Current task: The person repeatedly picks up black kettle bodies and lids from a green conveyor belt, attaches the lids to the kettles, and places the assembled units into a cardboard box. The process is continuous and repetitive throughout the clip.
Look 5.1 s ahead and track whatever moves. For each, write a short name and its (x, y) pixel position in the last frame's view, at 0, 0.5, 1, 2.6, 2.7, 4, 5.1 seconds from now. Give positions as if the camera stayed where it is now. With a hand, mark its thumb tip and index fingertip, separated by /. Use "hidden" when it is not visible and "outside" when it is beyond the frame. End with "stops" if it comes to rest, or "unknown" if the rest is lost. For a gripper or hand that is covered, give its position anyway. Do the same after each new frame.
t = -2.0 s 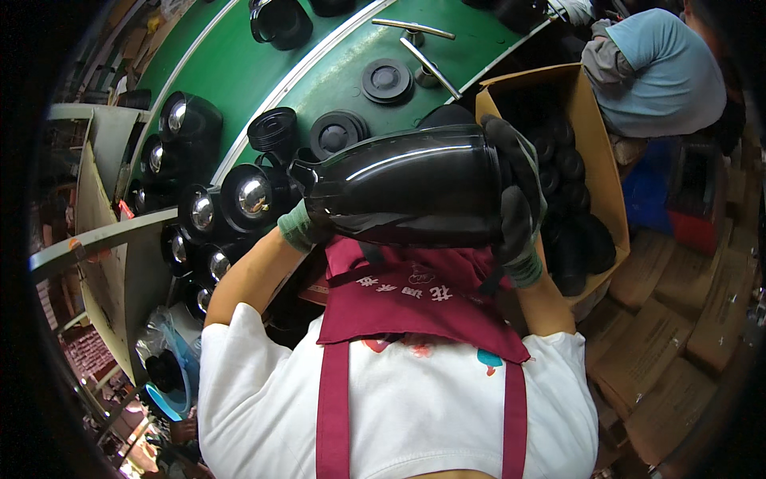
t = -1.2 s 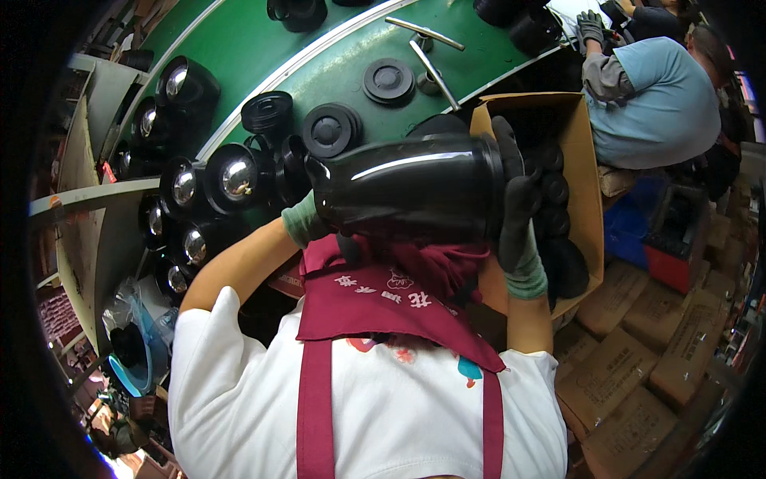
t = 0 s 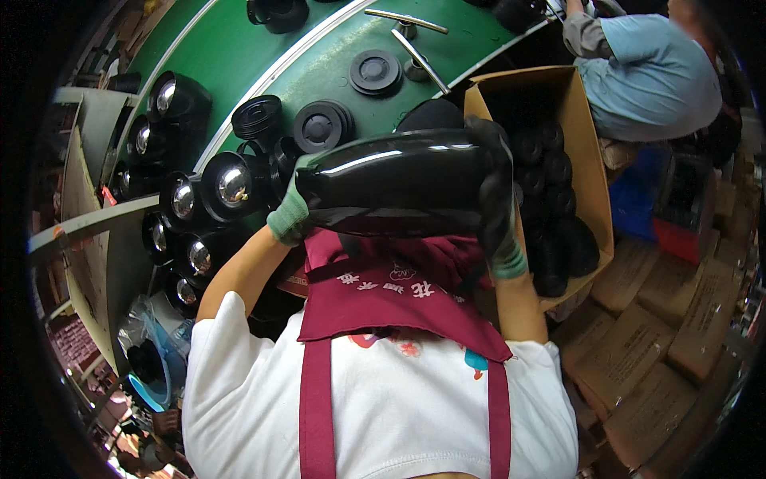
black kettle body: (395, 186) (404, 200) (403, 182) (459, 188) stops
metal T-handle wrench: (419, 63) (419, 63) (419, 63) (472, 150) (474, 153) (471, 163) (465, 155)
round black lid: (492, 186) (497, 193) (504, 183) (462, 178) (462, 178) (462, 178) (449, 180)
left hand: (352, 183)/(359, 153) (360, 184)/(371, 134) (338, 168)/(354, 150) (446, 144)/(459, 106) (452, 150)/(459, 121) (452, 164)/(452, 145) (480, 138)/(451, 135)
right hand: (505, 166)/(477, 123) (493, 167)/(474, 142) (492, 190)/(485, 150) (491, 151)/(481, 124) (489, 156)/(478, 129) (510, 127)/(496, 129) (499, 182)/(497, 145)

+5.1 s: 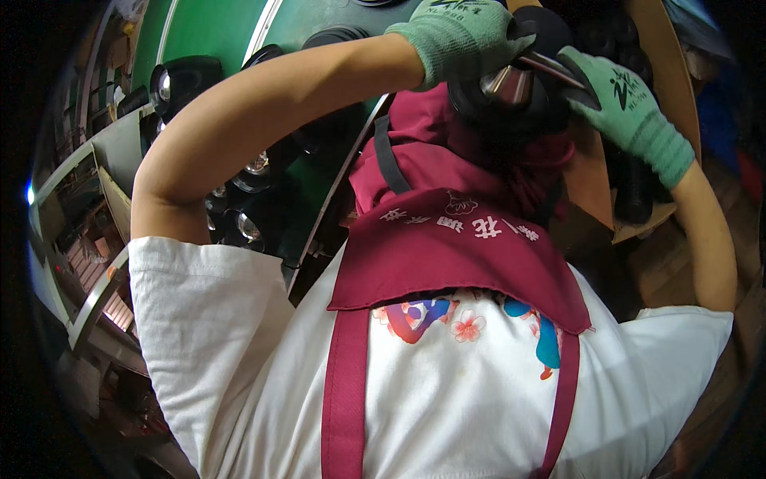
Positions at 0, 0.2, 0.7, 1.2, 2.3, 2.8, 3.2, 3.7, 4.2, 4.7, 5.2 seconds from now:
black kettle body: (503, 120) (503, 120) (503, 120) (503, 120) (445, 85) outside stops
black kettle body: (186, 84) (186, 84) (186, 84) (186, 84) (186, 84) (159, 91) (170, 76) (357, 71) (375, 181) (310, 156) (287, 160)
metal T-handle wrench: (521, 66) (523, 83) (518, 93) (523, 127) outside stops
round black lid: (505, 98) (505, 108) (507, 117) (495, 143) (444, 44) hidden hidden hidden hidden hidden hidden
round black lid: hidden hidden hidden hidden hidden hidden hidden hidden (282, 133) (305, 27) outside
left hand: (535, 43)/(496, 41) (519, 80)/(498, 62) (491, 115)/(513, 80) (530, 101)/(545, 108) (389, 112)/(365, 46) (201, 51)/(175, 63) (192, 79)/(180, 76) (302, 184)/(240, 124) (343, 198)/(328, 161) (349, 195)/(326, 171) (305, 189)/(290, 171)
right hand: (571, 99)/(562, 49) (565, 120)/(563, 84) (535, 127)/(548, 124) (523, 164)/(530, 186) (535, 10)/outside outside (234, 9)/outside (540, 41)/outside (469, 118)/(442, 91) (386, 20)/(377, 11) (396, 6)/outside

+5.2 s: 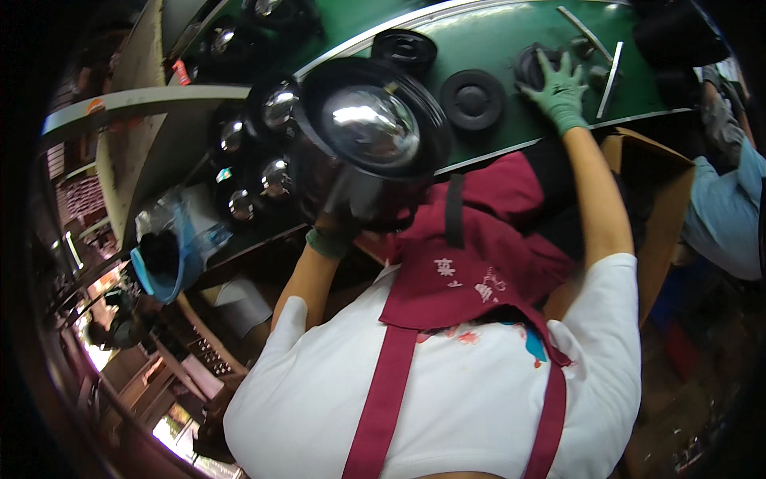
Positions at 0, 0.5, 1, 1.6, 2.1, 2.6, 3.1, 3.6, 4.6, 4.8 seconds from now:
black kettle body: (365, 144) (441, 179) (496, 210) (556, 230) (558, 250) (575, 259) (574, 251) (599, 263) (589, 237) (592, 255)
metal T-handle wrench: (608, 79) (608, 79) (608, 79) (608, 79) (608, 79) (608, 79) (608, 79) (608, 79) (615, 91) (624, 196)
round black lid: (542, 69) (580, 182) (587, 212) (630, 260) (611, 261) (628, 290) (615, 265) (608, 260) (597, 224) (613, 225)
left hand: (364, 182)/(357, 153) (400, 183)/(408, 160) (441, 192)/(451, 169) (462, 173)/(473, 149) (508, 199)/(525, 161) (508, 176)/(526, 162) (539, 203)/(566, 171) (559, 312)/(610, 287) (550, 231)/(592, 180) (617, 190)/(655, 163)
right hand: (524, 89)/(538, 50) (557, 189)/(588, 127) (571, 236)/(576, 200) (612, 258)/(639, 209) (603, 241)/(616, 206) (627, 255)/(639, 217) (615, 237)/(606, 198) (586, 245)/(611, 227) (611, 112)/(613, 108) (625, 210)/(626, 191)

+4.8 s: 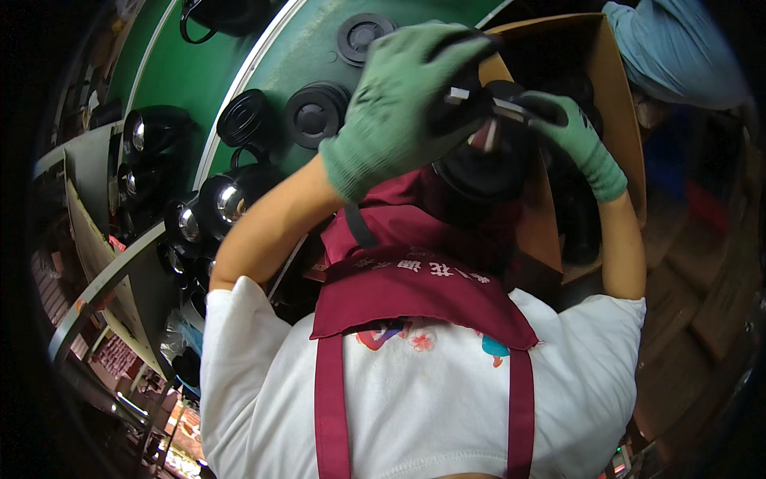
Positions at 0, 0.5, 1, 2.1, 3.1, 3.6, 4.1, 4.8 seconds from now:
black kettle body: (481, 186) (481, 186) (481, 186) (481, 186) (481, 186) (472, 192) (468, 192) (245, 43)
metal T-handle wrench: (487, 110) (491, 135) (504, 137) (429, 134) (422, 142) (454, 12) (439, 9) (396, 34)
round black lid: (482, 156) (482, 166) (495, 179) (444, 159) (429, 177) (476, 159) (475, 175) hidden
left hand: (470, 112)/(489, 49) (489, 138)/(482, 112) (489, 153)/(481, 119) (516, 156)/(490, 146) (397, 133)/(428, 113) (445, 205)/(458, 128) (452, 223)/(463, 157) (181, 83)/(166, 84)
right hand: (524, 117)/(516, 94) (518, 143)/(505, 106) (537, 97)/(520, 75) (405, 78)/(395, 67) (446, 128)/(468, 132) (465, 15)/(481, 20) (450, 21)/(451, 26) (270, 35)/(273, 22)

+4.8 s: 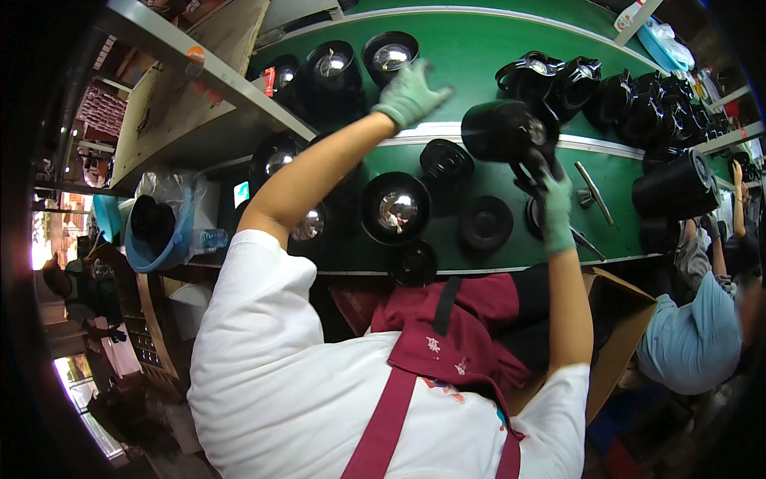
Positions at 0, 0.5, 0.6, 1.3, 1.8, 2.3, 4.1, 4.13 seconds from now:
black kettle body: (509, 132) (489, 86) stops
black kettle body: (396, 208) (396, 208) (396, 208) (522, 265) (360, 276) (361, 248) (496, 304) (497, 300)
round black lid: (413, 263) (413, 263) (413, 263) (413, 263) (413, 263) (496, 206) (564, 355) (569, 349)
left hand: (453, 89)/(436, 68) (420, 110)/(415, 79) (401, 139)/(401, 107) (446, 263)/(457, 227) (350, 296)/(355, 276) (376, 274)/(382, 252) (480, 268)/(490, 249) (478, 264)/(487, 247)
right hand: (538, 162)/(538, 149) (489, 89)/(513, 88) (464, 149)/(481, 114) (562, 319)/(577, 288) (439, 284)/(443, 259) (500, 215)/(504, 196) (566, 343)/(574, 312) (564, 346)/(577, 314)

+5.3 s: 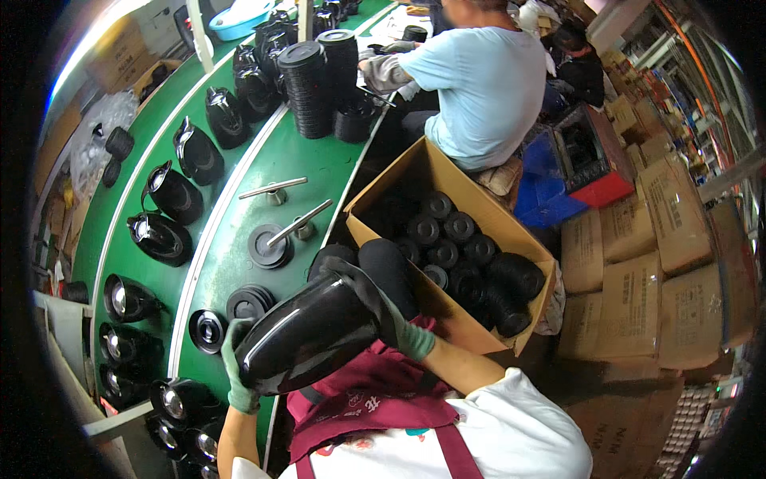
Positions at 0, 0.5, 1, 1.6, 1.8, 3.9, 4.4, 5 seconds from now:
black kettle body: (311, 335) (310, 333) (316, 328) (301, 324) (301, 298) (313, 328) (369, 327) (373, 324)
metal T-handle wrench: (299, 224) (299, 224) (299, 224) (299, 224) (299, 224) (299, 224) (305, 221) (362, 265)
round black lid: (371, 299) (374, 301) (379, 293) (350, 313) (376, 262) (340, 310) (359, 309) hidden
left hand: (251, 335)/(253, 325) (247, 329)/(249, 316) (278, 341)/(263, 312) (246, 296)/(260, 290) (231, 284)/(237, 276) (290, 329)/(264, 297) (372, 341)/(343, 292) (360, 277)/(348, 275)
right hand: (349, 291)/(332, 264) (355, 269)/(326, 266) (371, 271)/(344, 258) (349, 348)/(327, 288) (367, 291)/(361, 263) (348, 264)/(337, 252) (326, 220)/(317, 197) (374, 272)/(355, 254)

